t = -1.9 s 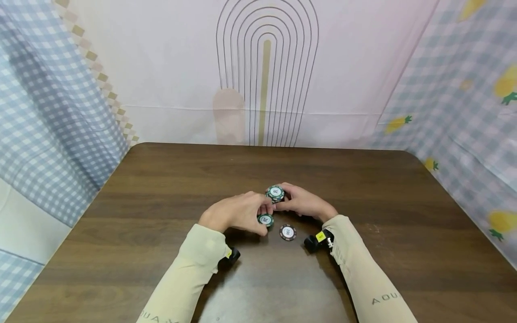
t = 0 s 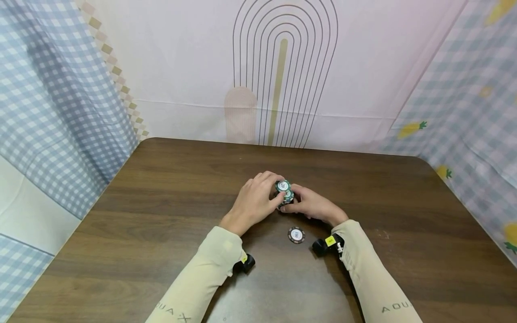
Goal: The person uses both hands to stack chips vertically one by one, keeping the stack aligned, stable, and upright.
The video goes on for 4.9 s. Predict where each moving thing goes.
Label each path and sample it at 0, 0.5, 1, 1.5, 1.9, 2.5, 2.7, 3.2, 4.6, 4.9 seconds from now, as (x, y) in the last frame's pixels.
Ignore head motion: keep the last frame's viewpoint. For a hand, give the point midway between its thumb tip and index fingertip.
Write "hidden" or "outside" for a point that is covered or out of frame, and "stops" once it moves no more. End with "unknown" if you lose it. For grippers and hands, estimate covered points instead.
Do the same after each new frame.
left hand: (286, 187) (285, 191) (284, 195) (287, 196) (289, 197) (290, 197) (289, 196) (289, 195) (290, 195) (297, 194)
right hand: (282, 203) (284, 203) (284, 203) (284, 203) (284, 204) (284, 203) (285, 203) (282, 202) (280, 199) (280, 192)

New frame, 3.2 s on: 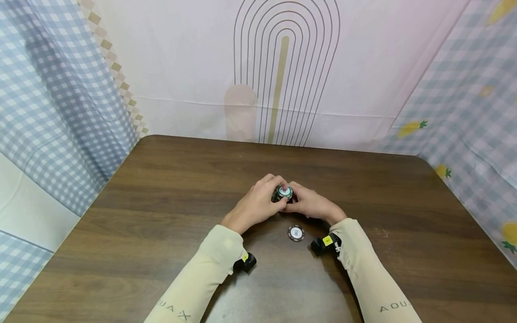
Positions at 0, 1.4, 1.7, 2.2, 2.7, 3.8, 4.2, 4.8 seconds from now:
left hand: (289, 193) (290, 194) (297, 193) (303, 223) (302, 248) (303, 237) (302, 238) (296, 240)

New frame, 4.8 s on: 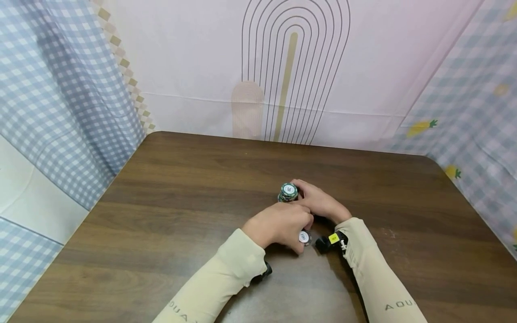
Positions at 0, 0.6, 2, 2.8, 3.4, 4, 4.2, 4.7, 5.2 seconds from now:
brown poker chip: (304, 237) (304, 234) (303, 199) (295, 190) stops
left hand: (302, 238) (303, 235) (307, 200) (297, 189) (294, 188) (294, 188) (293, 188) (299, 189) (298, 189)

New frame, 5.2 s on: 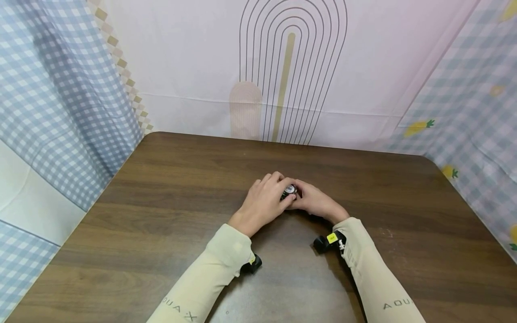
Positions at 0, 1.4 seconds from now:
left hand: (296, 189) (281, 180)

